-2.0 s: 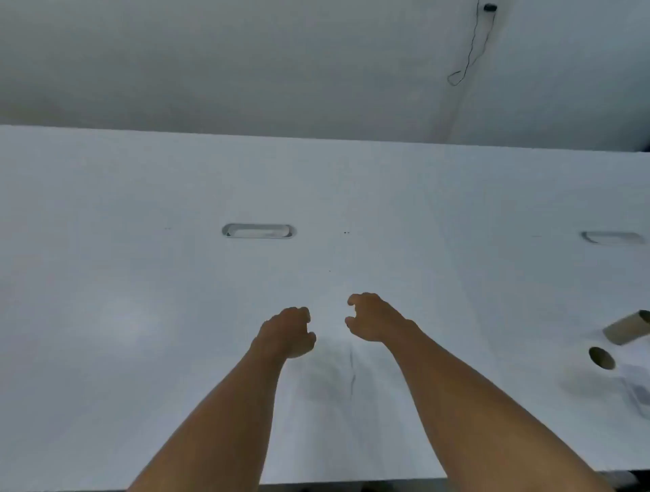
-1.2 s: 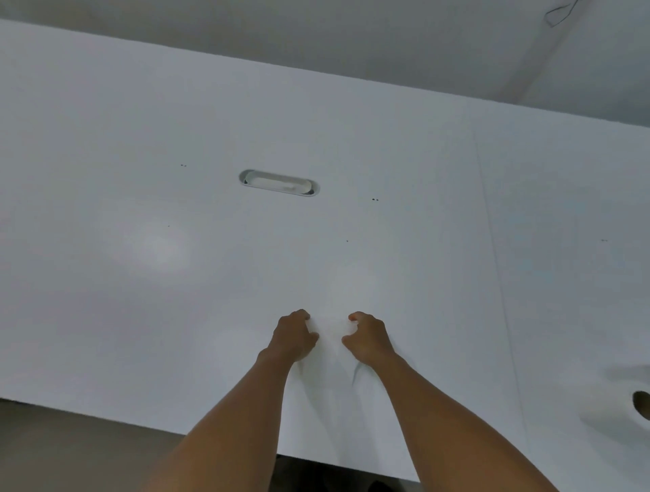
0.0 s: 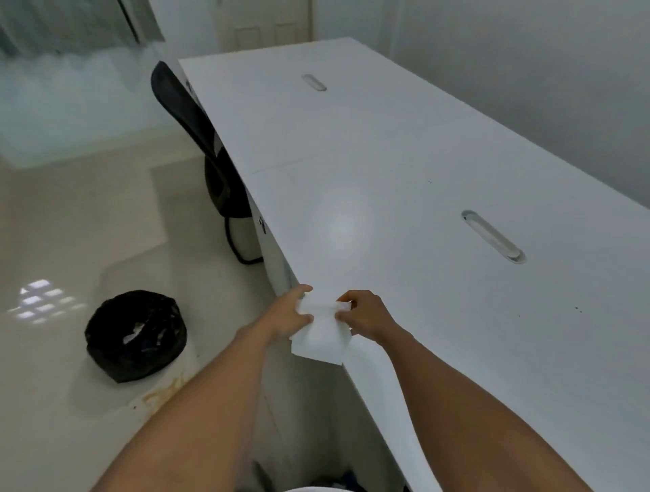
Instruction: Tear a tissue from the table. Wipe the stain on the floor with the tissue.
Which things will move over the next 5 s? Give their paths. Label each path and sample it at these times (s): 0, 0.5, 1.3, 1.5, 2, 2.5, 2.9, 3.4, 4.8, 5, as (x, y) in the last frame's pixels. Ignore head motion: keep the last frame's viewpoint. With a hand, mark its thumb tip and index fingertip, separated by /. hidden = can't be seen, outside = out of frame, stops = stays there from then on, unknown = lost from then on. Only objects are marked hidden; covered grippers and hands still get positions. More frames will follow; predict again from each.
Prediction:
white paper tissue: (322, 332) (139, 336) (41, 354) (43, 336) (36, 332) (58, 370) (139, 392) (166, 390) (198, 376) (195, 374)
left hand: (310, 316)/(311, 288) (121, 323)/(128, 301) (35, 367)/(33, 337) (33, 351)/(31, 337) (17, 337)/(19, 334) (43, 376)/(39, 371) (131, 395)/(128, 393) (159, 391)/(155, 389) (119, 435)/(113, 429) (119, 435)/(113, 429)
right hand: (341, 316)/(337, 308) (154, 321)/(159, 289) (39, 355)/(47, 330) (48, 350)/(50, 326) (48, 327)/(48, 320) (68, 358)/(71, 354) (145, 385)/(146, 382) (171, 385)/(170, 383) (193, 386)/(196, 373) (188, 384)/(194, 368)

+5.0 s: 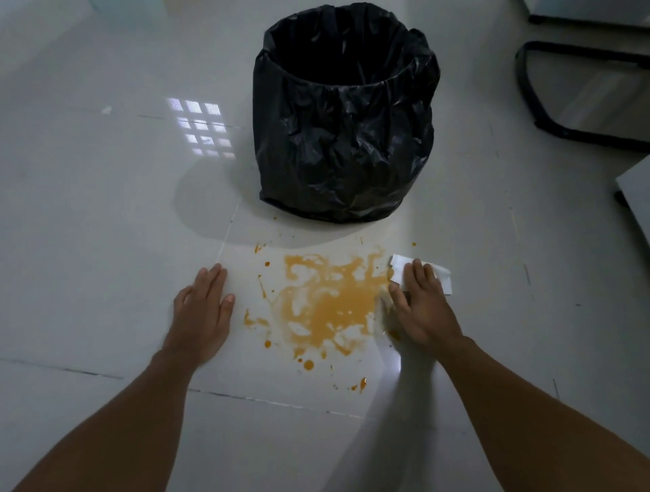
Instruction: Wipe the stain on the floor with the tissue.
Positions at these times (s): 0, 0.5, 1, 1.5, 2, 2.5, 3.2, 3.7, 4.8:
white paper tissue: (420, 275) (414, 247) (370, 247) (371, 246) (369, 247) (346, 245) (340, 253) (339, 253) (322, 271)
left hand: (228, 295)/(223, 276) (226, 300)/(222, 277) (225, 299)/(222, 276) (227, 301)/(221, 276) (228, 302)/(222, 275) (238, 304)/(221, 275) (239, 304)/(221, 275) (240, 305)/(221, 275) (221, 301)/(221, 273)
right hand: (394, 284)/(411, 261) (387, 254)/(406, 234) (353, 260)/(371, 234) (330, 268)/(359, 233) (337, 265)/(369, 235) (311, 272)/(326, 235) (317, 273)/(342, 244) (314, 272)/(338, 242) (344, 264)/(341, 261)

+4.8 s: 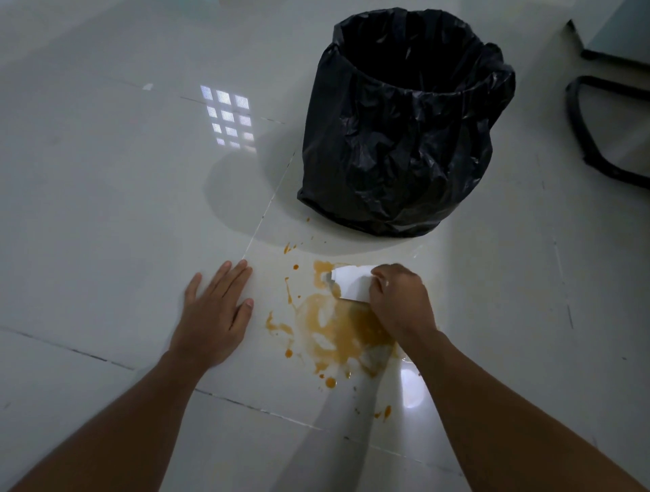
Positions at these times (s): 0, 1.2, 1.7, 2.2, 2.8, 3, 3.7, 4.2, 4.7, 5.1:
white paper tissue: (354, 283) (315, 233) (309, 231) (318, 242) (276, 281) (279, 293) (241, 330) (268, 315) (231, 327) (241, 338)
left hand: (245, 300)/(247, 270) (250, 301)/(245, 269) (251, 301)/(246, 269) (247, 306)/(246, 270) (275, 351)/(245, 270) (267, 366)/(236, 278) (250, 371)/(210, 294) (252, 376)/(210, 292) (256, 378)/(213, 293) (255, 379)/(208, 295)
right hand: (379, 279)/(375, 276) (323, 236)/(324, 219) (314, 253)/(316, 219) (331, 260)/(325, 228) (290, 297)/(275, 264) (290, 312)/(278, 276) (259, 340)/(230, 318) (275, 329)/(258, 308) (248, 320)/(230, 293) (260, 333)/(241, 324)

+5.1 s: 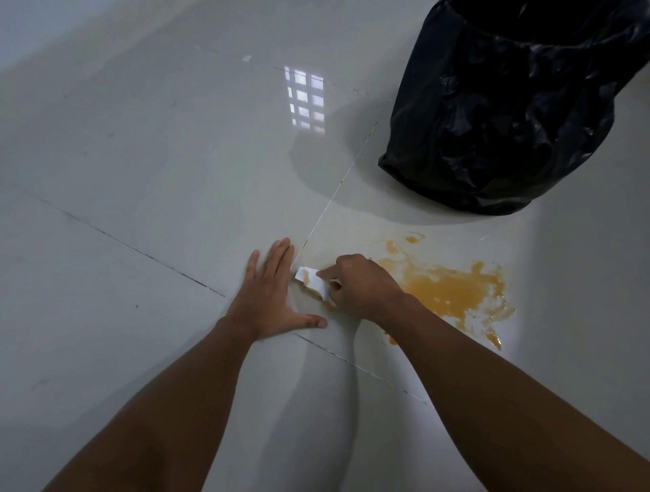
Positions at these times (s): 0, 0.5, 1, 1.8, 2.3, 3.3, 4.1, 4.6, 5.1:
white paper tissue: (316, 285) (329, 293) (397, 256) (436, 240) (412, 236) (368, 254) (356, 324) (390, 356) (472, 366)
left hand: (326, 321)/(290, 245) (326, 321)/(291, 247) (337, 319)/(306, 245) (360, 321)/(334, 246) (360, 322)/(334, 246) (355, 336)/(330, 252) (349, 356)/(330, 259) (376, 342)/(339, 265) (376, 347)/(352, 272)
right hand: (334, 283)/(316, 273) (338, 295)/(316, 287) (419, 265)/(398, 246) (429, 261)/(443, 237) (399, 261)/(411, 227) (375, 274)/(371, 247) (372, 344)/(361, 319) (402, 389)/(394, 348) (497, 393)/(479, 358)

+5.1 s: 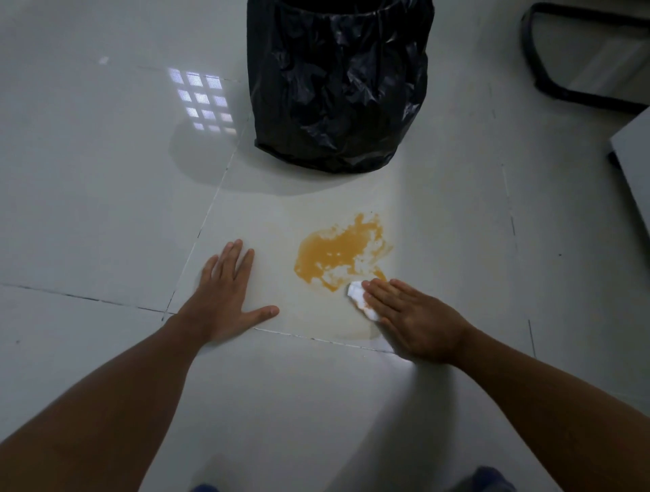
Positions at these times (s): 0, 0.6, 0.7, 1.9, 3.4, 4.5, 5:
white paper tissue: (364, 300) (378, 290) (379, 290) (354, 300) (384, 279) (371, 210) (364, 240)
left hand: (277, 307)/(248, 249) (274, 304)/(254, 252) (274, 303)/(254, 252) (277, 302)/(253, 254) (299, 300)/(274, 234) (297, 297)/(273, 237) (296, 294)/(273, 237)
right hand: (383, 315)/(369, 292) (402, 295)/(382, 283) (404, 303)/(378, 284) (352, 303)/(361, 296) (388, 298)/(383, 290) (375, 220)/(373, 223) (373, 242)/(366, 244)

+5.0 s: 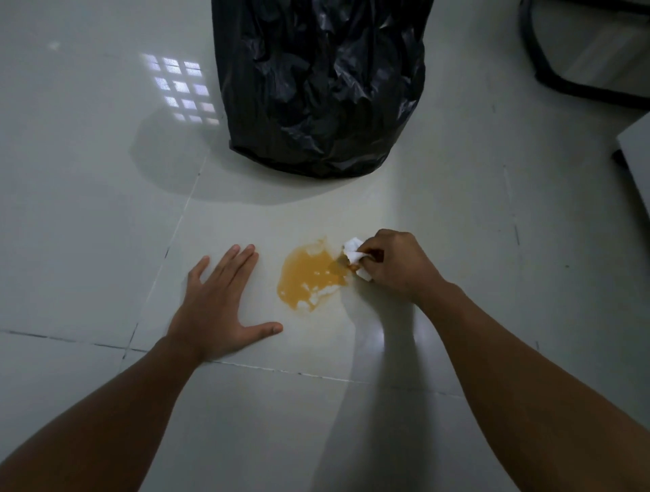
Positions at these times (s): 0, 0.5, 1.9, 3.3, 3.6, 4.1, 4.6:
white paper tissue: (356, 257) (362, 245) (370, 266) (341, 235) (304, 256) (342, 256) (338, 247)
left hand: (280, 323)/(253, 255) (281, 325)/(253, 255) (279, 322)/(252, 255) (281, 325)/(253, 254) (281, 325)/(252, 254) (281, 324)/(252, 254) (281, 337)/(252, 254)
right hand: (367, 259)/(359, 261) (365, 251)/(355, 245) (368, 271)/(370, 269) (351, 245)/(348, 249) (317, 261)/(308, 264) (350, 262)/(344, 261) (347, 252)/(345, 259)

